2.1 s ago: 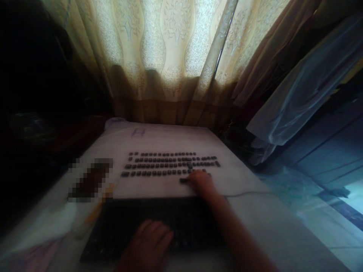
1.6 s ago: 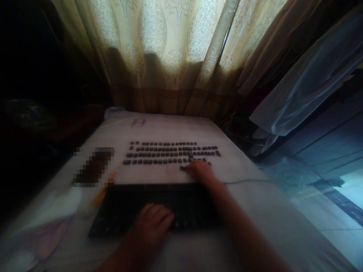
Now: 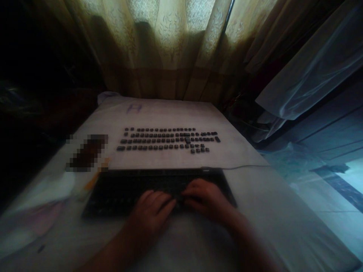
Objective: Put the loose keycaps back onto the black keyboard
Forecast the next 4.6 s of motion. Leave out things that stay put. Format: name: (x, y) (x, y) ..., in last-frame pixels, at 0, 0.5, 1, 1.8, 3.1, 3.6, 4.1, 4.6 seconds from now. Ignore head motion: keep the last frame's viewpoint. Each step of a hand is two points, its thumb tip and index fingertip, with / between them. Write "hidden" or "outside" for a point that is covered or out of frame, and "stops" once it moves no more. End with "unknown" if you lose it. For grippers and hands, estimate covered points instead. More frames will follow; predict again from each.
black keyboard: (161, 191) (161, 191) (161, 191) (161, 191) (157, 193) (152, 193) stops
left hand: (168, 212)/(175, 203) (169, 214)/(177, 203) (170, 214)/(177, 204) (169, 212)/(177, 205) (173, 206)/(182, 199) (170, 206)/(177, 198) stops
right hand: (187, 200)/(181, 197) (187, 199)/(181, 197) (191, 198)/(186, 196) (191, 196)/(186, 198) (219, 171)/(216, 166) (218, 161)/(212, 161) (195, 151)/(192, 151) (194, 152)/(193, 152)

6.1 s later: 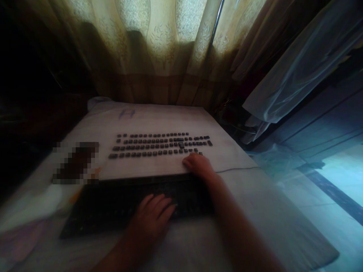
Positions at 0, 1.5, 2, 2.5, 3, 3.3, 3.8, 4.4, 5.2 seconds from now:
small black keycap: (184, 163) (190, 195) (188, 198) (186, 197) (186, 205) (186, 200) (187, 196) (188, 198) (189, 199)
left hand: (166, 216)/(175, 207) (172, 217)/(179, 210) (174, 218)/(181, 210) (175, 217)/(184, 209) (175, 217)/(183, 208) (175, 218)/(183, 208) (174, 218)/(183, 209) (175, 217)/(183, 208) (183, 216)/(190, 206)
right hand: (185, 161)/(185, 165) (194, 195)/(188, 196) (192, 200)/(188, 200) (193, 199)/(185, 199) (191, 206)/(185, 202) (190, 203)/(188, 200) (190, 196)/(186, 198) (191, 199)/(188, 202) (191, 199)/(190, 203)

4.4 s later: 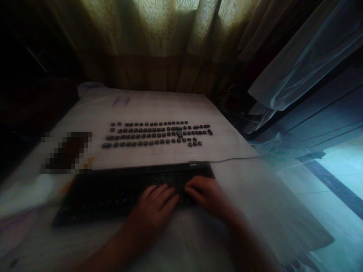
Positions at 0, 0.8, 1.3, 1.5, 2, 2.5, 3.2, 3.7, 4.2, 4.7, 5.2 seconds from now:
left hand: (169, 207)/(178, 198) (178, 206)/(186, 196) (179, 207)/(185, 197) (178, 206)/(186, 196) (177, 206)/(187, 195) (178, 205)/(185, 195) (178, 206)/(184, 195) (177, 207)/(183, 197) (177, 208)/(182, 199) (177, 207)/(183, 198) (178, 206)/(185, 196)
right hand: (187, 189)/(184, 192) (188, 188)/(186, 193) (190, 191)/(184, 192) (191, 189)/(185, 190) (191, 191)/(185, 193) (191, 191)/(184, 192) (191, 194)/(184, 191) stops

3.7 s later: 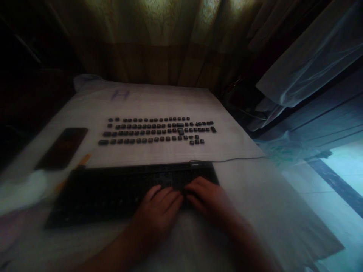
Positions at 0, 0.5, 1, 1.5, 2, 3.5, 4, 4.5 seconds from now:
right hand: (190, 194)/(183, 190) (192, 195)/(187, 192) (192, 196)/(186, 195) (191, 196)/(186, 195) (191, 196)/(185, 196) (195, 196)/(187, 197) (207, 181)/(200, 177) (215, 172)/(211, 166)

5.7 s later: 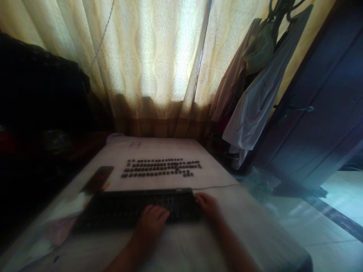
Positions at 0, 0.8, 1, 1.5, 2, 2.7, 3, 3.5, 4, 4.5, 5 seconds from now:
small black keycap: (185, 175) (186, 175) (186, 175) (186, 175) (184, 207) (184, 209) (184, 209) (184, 209) (183, 209) hidden hidden
left hand: (160, 220)/(170, 214) (159, 219)/(169, 214) (161, 219)/(170, 213) (162, 222)/(173, 218) (177, 217)/(183, 216) (179, 219)/(183, 213) stops
right hand: (197, 196)/(193, 198) (187, 176)/(186, 177) (185, 177)/(186, 179) (187, 177)/(186, 176) (186, 211)/(183, 208) (187, 212)/(182, 209) (186, 211)/(182, 210) (186, 209)/(182, 211) (186, 209)/(182, 212) (194, 190)/(192, 191) (193, 184)/(192, 187)

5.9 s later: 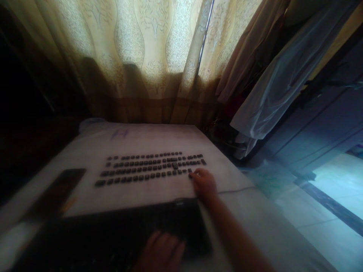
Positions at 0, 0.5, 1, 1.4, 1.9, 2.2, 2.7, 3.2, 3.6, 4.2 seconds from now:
small black keycap: (191, 176) (191, 182) (192, 187) (195, 229) (192, 237) (194, 235) (195, 234) (194, 233) (195, 234) (194, 236)
left hand: (177, 255)/(183, 246) (179, 256)/(183, 246) (177, 260)/(186, 246) (175, 261)/(188, 250) (178, 262)/(188, 249) (192, 259)/(196, 242) (188, 257)/(194, 242) stops
right hand: (196, 179)/(189, 174) (194, 184)/(190, 180) (194, 187)/(192, 185) (198, 233)/(194, 227) (196, 241)/(192, 235) (195, 240)/(192, 235) (196, 237)/(192, 236) (197, 234)/(192, 233) (196, 233)/(195, 237) (195, 234)/(194, 238)

